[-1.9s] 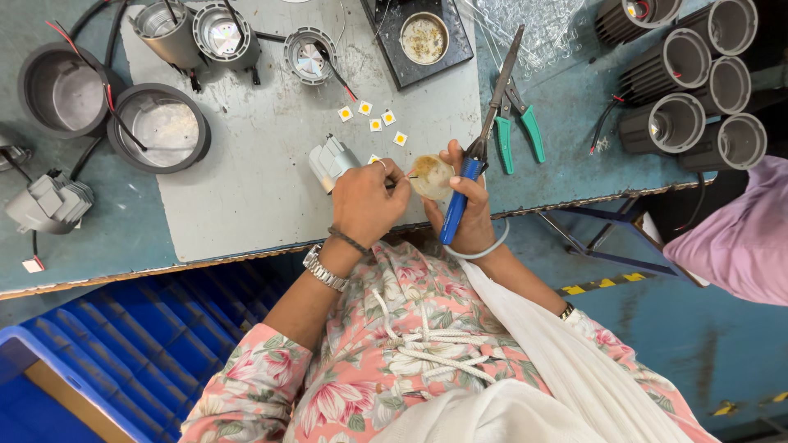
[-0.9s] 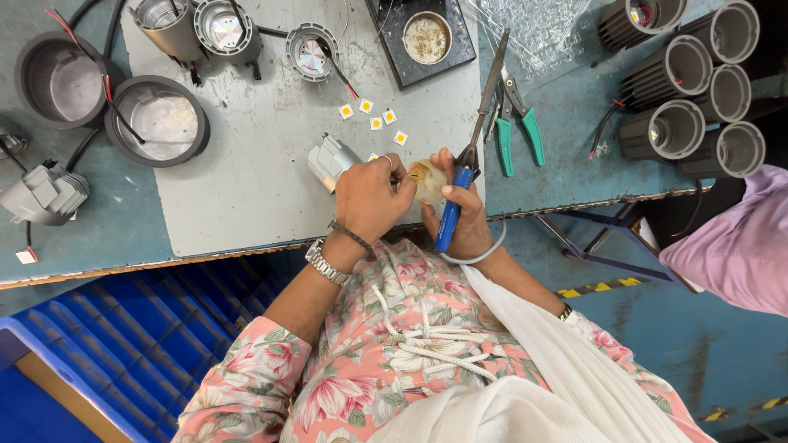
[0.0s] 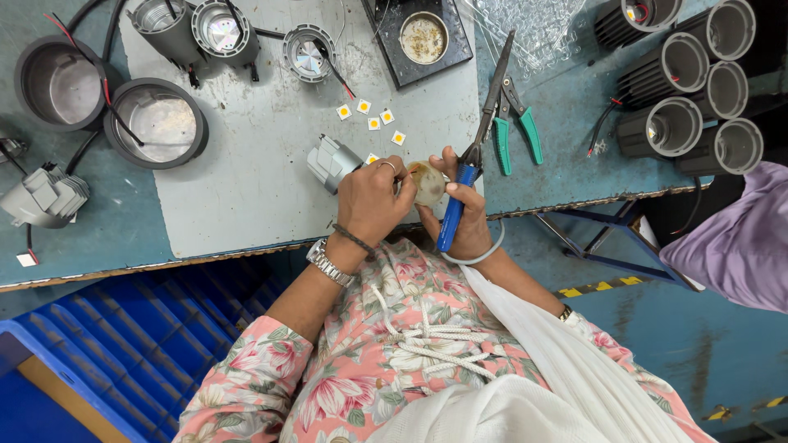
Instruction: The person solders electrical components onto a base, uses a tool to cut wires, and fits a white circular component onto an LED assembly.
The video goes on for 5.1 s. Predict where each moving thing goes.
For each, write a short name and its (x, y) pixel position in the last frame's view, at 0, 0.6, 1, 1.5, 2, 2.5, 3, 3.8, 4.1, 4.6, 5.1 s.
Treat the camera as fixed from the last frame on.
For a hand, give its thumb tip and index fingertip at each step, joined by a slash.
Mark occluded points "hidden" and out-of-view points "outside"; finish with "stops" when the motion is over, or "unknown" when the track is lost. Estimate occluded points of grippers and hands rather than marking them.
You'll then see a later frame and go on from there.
blue-handled soldering iron: (472, 158) (469, 163) (480, 155) (487, 155) (490, 153) (510, 143) (436, 157) (365, 130) (372, 131) (368, 125) (358, 128)
small translucent flux cup: (426, 183) (426, 184) (434, 178) (431, 181) (431, 182) (450, 164) (438, 135) stops
grey finned lamp housing with wires: (332, 164) (332, 162) (334, 163) (333, 164) (333, 165) (322, 159) (237, 153) (256, 126) (255, 123) (249, 135) (256, 126)
left hand: (409, 176)/(400, 179) (410, 179)/(400, 182) (410, 176)/(401, 181) (409, 172)/(402, 174) (409, 174)/(402, 176) (390, 167)/(386, 173) (318, 168)/(313, 168) (306, 182)/(301, 179) stops
right hand: (420, 204)/(446, 190) (421, 205)/(444, 194) (430, 199)/(457, 186) (425, 203)/(462, 184) (424, 204)/(465, 181) (439, 186)/(483, 167) (398, 190)/(407, 185) (345, 170)/(340, 164) (347, 166)/(344, 163) (341, 166)/(339, 155) (337, 169)/(331, 161)

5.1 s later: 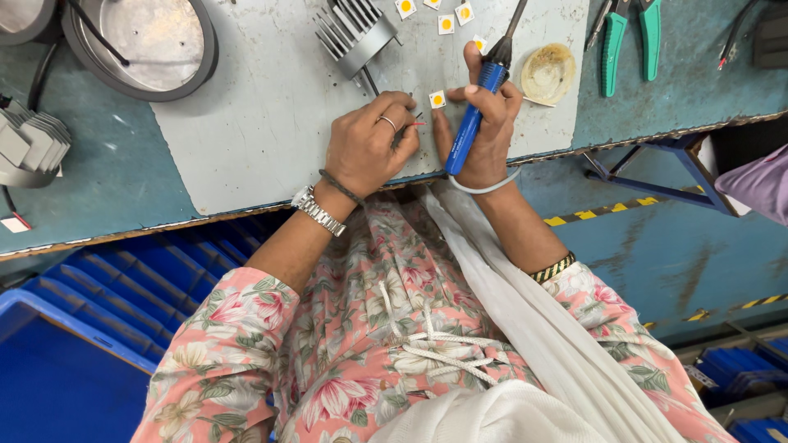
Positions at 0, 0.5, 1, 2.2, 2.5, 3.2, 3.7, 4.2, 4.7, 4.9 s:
blue-handled soldering iron: (499, 54) (491, 57) (493, 73) (528, 146) (521, 147) (517, 155) (508, 156) stops
left hand: (411, 126)/(405, 122) (411, 125)/(402, 122) (414, 129)/(421, 107) (415, 126)/(414, 119) (416, 128)/(411, 123) (414, 129)/(420, 113) (413, 130)/(417, 113) (413, 132)/(415, 116) (413, 131)/(421, 112) (414, 130)/(422, 111)
right hand: (440, 107)/(465, 94) (442, 106)/(461, 99) (449, 117)/(466, 105) (579, 151)/(571, 145) (568, 154)/(564, 146) (555, 166)/(556, 158) (541, 164)/(543, 155) stops

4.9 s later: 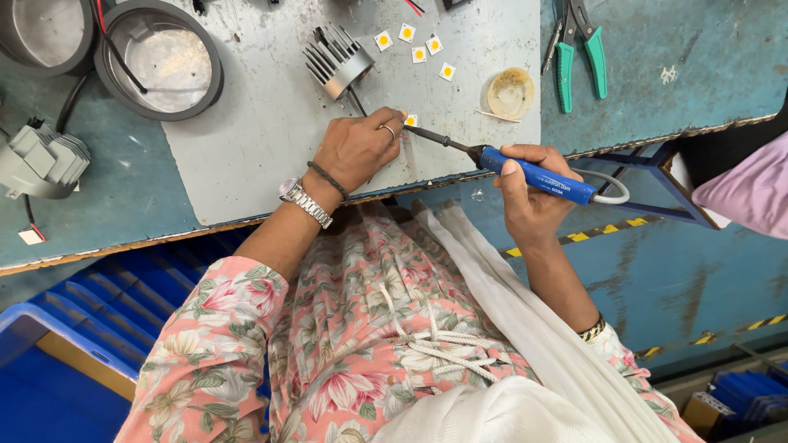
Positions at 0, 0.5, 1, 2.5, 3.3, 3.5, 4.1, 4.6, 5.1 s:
blue-handled soldering iron: (478, 155) (481, 156) (481, 156) (511, 149) (447, 113) (452, 107) (438, 106) (439, 100) (454, 121)
grey finned lamp housing with wires: (339, 63) (338, 64) (340, 65) (339, 61) (350, 58) (356, 54) (345, 69) (352, 58) (344, 67)
white and yellow LED chip: (410, 121) (411, 121) (411, 122) (412, 120) (409, 149) (411, 150) (403, 148) (401, 144) (401, 158)
left hand: (394, 139)/(400, 121) (394, 139)/(399, 124) (395, 140)/(400, 124) (396, 138)/(392, 131) (398, 149)/(396, 139) (401, 148)/(409, 140) (394, 158)/(396, 150) (389, 157)/(386, 148) (393, 163)/(389, 155)
right hand: (508, 160)/(510, 151) (511, 162)/(514, 153) (514, 162)/(516, 155) (540, 187)/(556, 183) (428, 164)/(428, 154) (418, 155)/(431, 149) (409, 152)/(419, 144) (409, 149)/(420, 142) (416, 158)/(432, 156)

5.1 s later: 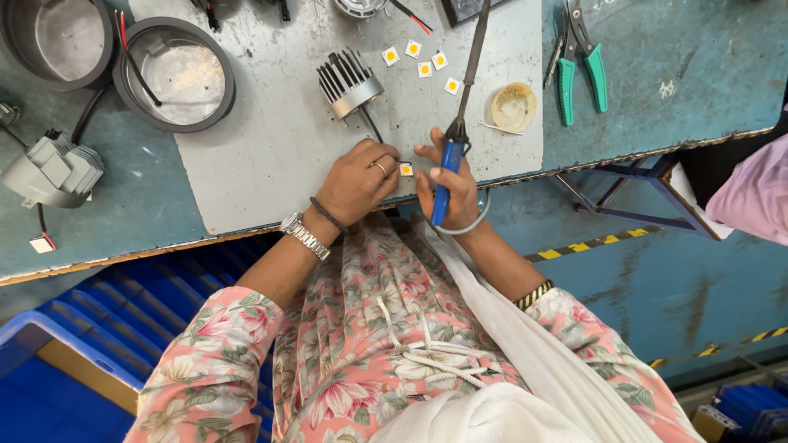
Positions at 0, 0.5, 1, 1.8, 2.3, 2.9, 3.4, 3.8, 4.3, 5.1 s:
blue-handled soldering iron: (456, 133) (435, 126) (440, 114) (494, 159) (507, 206) (464, 203) (453, 207) (459, 207) (454, 205) (443, 203)
grey finned lamp housing with wires: (350, 84) (364, 77) (351, 86) (365, 78) stops
right hand: (419, 169)/(434, 167) (409, 171)/(422, 164) (406, 166)/(422, 154) (473, 193)/(483, 179) (531, 232)/(537, 209) (494, 216)/(492, 203) (475, 221)/(476, 210) (484, 221)/(485, 209) (477, 218)/(478, 206) (462, 215)/(460, 202)

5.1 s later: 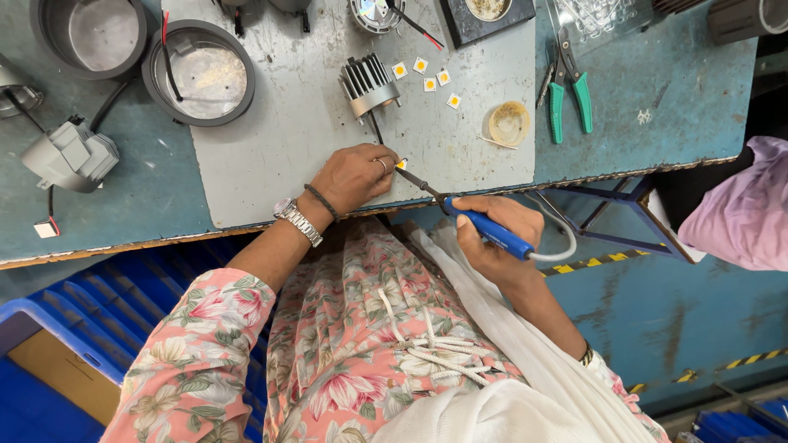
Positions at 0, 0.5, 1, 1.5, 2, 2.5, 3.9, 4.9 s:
blue-handled soldering iron: (446, 203) (458, 203) (480, 203) (555, 208) (574, 188) (549, 186) (572, 94) (536, 122)
small translucent flux cup: (508, 123) (508, 123) (508, 123) (508, 123) (508, 123) (508, 123) (512, 116) (463, 150)
grey finned lamp housing with wires: (368, 85) (370, 85) (374, 80) (385, 63) (213, 169) outside outside outside
white and yellow LED chip: (401, 164) (401, 164) (405, 160) (413, 151) (171, 107) outside outside outside
grey finned lamp housing with wires: (376, 11) (376, 11) (376, 11) (376, 11) (376, 11) (376, 11) (327, 135) (290, 79)
left hand: (387, 175)/(392, 166) (388, 175)/(392, 167) (390, 171)/(392, 165) (404, 153)/(399, 146) (129, 93)/(132, 97) outside (400, 127)/(399, 119) (340, 107)/(338, 111)
right hand: (463, 214)/(462, 202) (476, 215)/(475, 203) (503, 214)/(503, 200) (592, 233)/(593, 213) (612, 223)/(609, 203) (592, 219)/(588, 200) (480, 130)/(532, 107) (438, 170)/(496, 159)

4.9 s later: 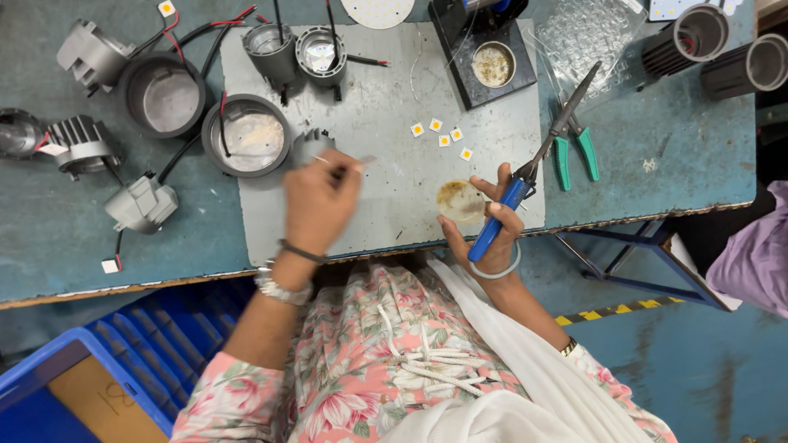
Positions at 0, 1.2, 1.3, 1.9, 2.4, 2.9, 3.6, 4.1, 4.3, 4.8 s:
blue-handled soldering iron: (526, 175) (505, 178) (508, 178) (504, 180) (497, 182) (491, 180) (505, 179) (506, 181) (504, 182) (499, 184)
small translucent flux cup: (461, 201) (446, 207) stops
grey finned lamp housing with wires: (314, 150) (361, 181) (361, 180) (352, 182) (350, 186) (356, 185) (357, 184) (356, 181) stops
left hand: (355, 168)/(354, 171) (413, 209)/(426, 195) (415, 206)/(426, 195) (424, 208)/(427, 202) (422, 205)/(420, 203) (425, 206)/(419, 204) (424, 203)/(420, 200) (419, 201)/(414, 200) stops
right hand: (443, 217)/(490, 208) (437, 222)/(469, 211) (441, 222)/(473, 211) (441, 223)/(471, 212) (432, 225)/(464, 214) (431, 224)/(460, 213) (438, 220)/(470, 211) (439, 223)/(472, 214) stops

